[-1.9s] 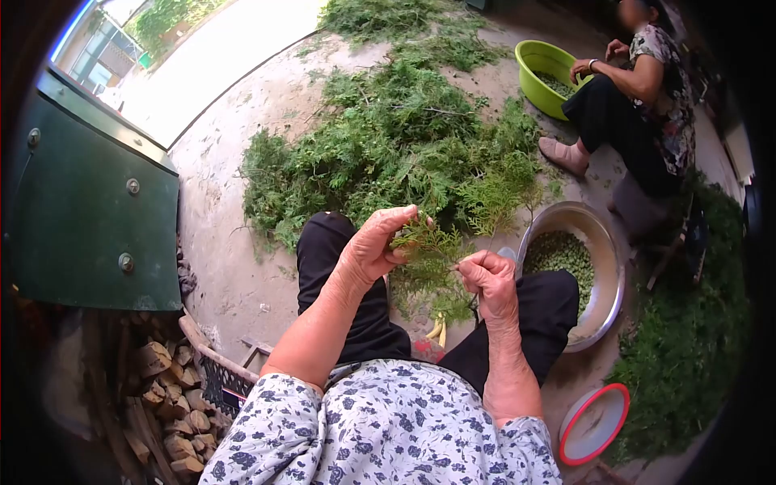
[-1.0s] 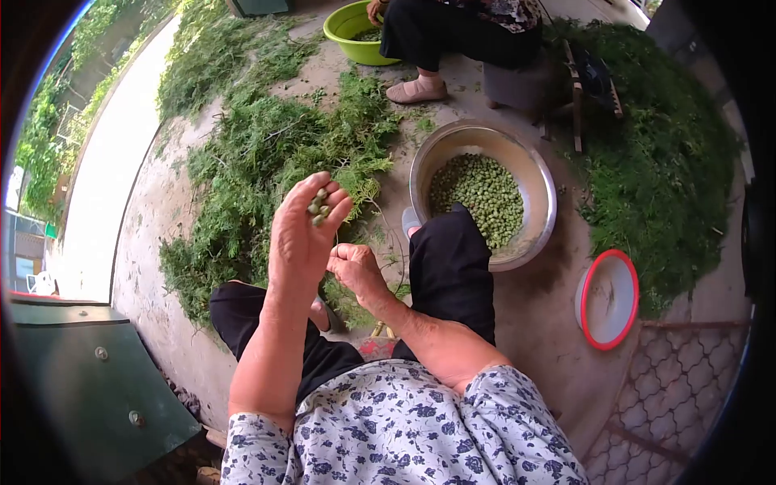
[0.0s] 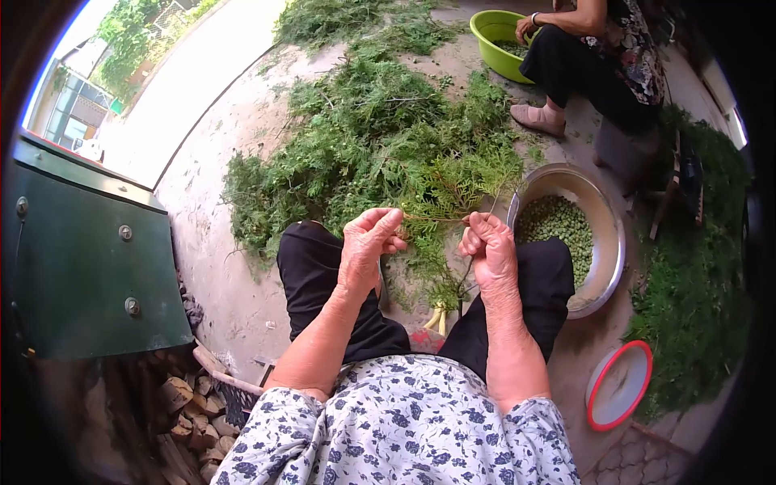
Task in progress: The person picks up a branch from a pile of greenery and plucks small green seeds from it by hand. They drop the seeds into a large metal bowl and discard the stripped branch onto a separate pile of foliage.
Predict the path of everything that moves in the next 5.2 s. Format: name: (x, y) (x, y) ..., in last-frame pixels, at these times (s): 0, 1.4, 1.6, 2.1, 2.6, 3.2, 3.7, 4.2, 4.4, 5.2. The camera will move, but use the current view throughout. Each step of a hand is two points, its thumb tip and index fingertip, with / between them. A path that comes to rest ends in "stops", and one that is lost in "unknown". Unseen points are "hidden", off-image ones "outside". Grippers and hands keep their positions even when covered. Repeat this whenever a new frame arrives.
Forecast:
forked cypress branch: (449, 218) (449, 222) (452, 224) (443, 225) (441, 228) (483, 212) (482, 207) (444, 208) (438, 198) (469, 201)
left hand: (390, 210)/(397, 217) (409, 238)/(416, 241) (410, 234)/(411, 240) (390, 213)/(392, 224) (372, 207)/(376, 226) (447, 171)/(454, 179) (492, 252)/(493, 256) (440, 188)/(442, 190) (419, 167)/(421, 170) (410, 198)/(414, 193)
right hand: (476, 214)/(469, 221) (478, 216)/(468, 225) (476, 217)/(468, 226) (463, 222)/(461, 229) (441, 234)/(442, 241) (458, 220)/(455, 228) (483, 209)/(475, 217) (456, 223)/(449, 224) (443, 227)/(451, 207) (477, 220)/(465, 216)

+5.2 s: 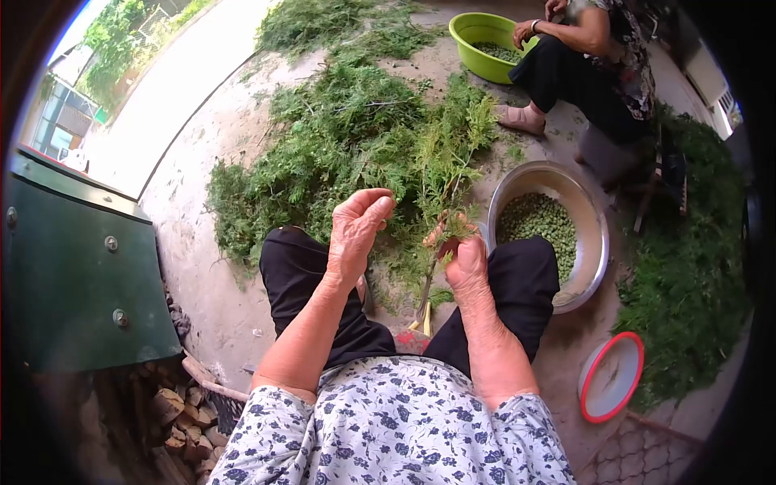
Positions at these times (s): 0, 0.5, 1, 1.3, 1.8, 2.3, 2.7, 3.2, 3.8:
forked cypress branch: (446, 200) (420, 204) (378, 188) (346, 182) hidden hidden hidden hidden hidden
left hand: (387, 199)/(392, 195) (392, 219)/(396, 218) (350, 211)/(354, 204) (329, 197)/(333, 190) (272, 145)/(278, 146) (244, 143)/(249, 142) (221, 161)/(228, 159) (227, 155)/(235, 153) (279, 129)/(286, 129)
right hand: (455, 219)/(444, 215) (451, 223)/(435, 225) (435, 228)/(419, 239) (405, 235)/(400, 239) (423, 238)/(432, 234) (318, 130)/(317, 131) (377, 209)/(376, 211) (382, 188)/(392, 175) (378, 143)/(375, 149)

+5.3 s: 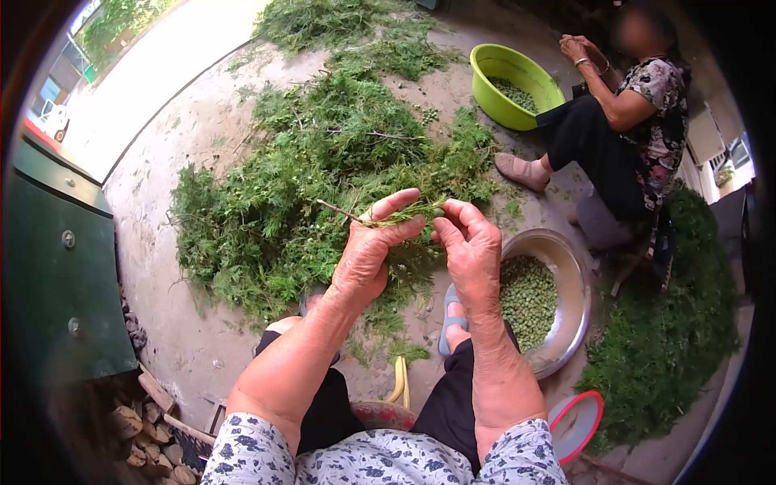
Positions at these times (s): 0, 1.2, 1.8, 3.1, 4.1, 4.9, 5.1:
small cypress sprig with seeds: (403, 221) (368, 226) (380, 223) (386, 218) (391, 203) stops
left hand: (420, 217)/(418, 204) (363, 186)/(358, 191) (389, 205)/(384, 201) (390, 206)/(386, 208) (405, 215)/(403, 215) (398, 208)/(397, 209) (393, 206)/(393, 204)
right hand: (436, 222)/(439, 210) (432, 217)/(425, 213) (422, 221)/(417, 212) (424, 220)/(423, 218) (413, 226)/(415, 235) (476, 191)/(460, 201) (442, 205)/(430, 220)

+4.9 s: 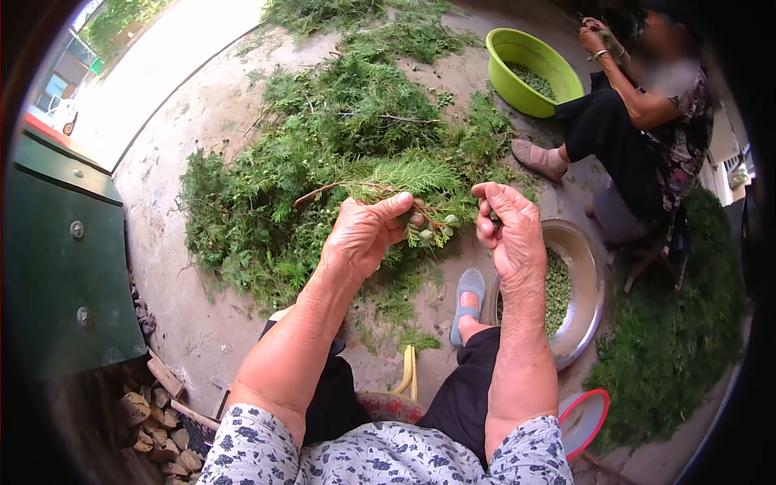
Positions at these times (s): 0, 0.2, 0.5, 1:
small cypress sprig with seeds: (403, 196) (404, 195) (405, 198) (440, 208)
left hand: (410, 196)/(410, 196) (406, 193)/(405, 191) (403, 186)/(404, 190) (414, 212)/(430, 188)
right hand: (495, 180)/(477, 190) (458, 194)/(444, 209) (440, 203)/(436, 208) (456, 197)/(452, 203)

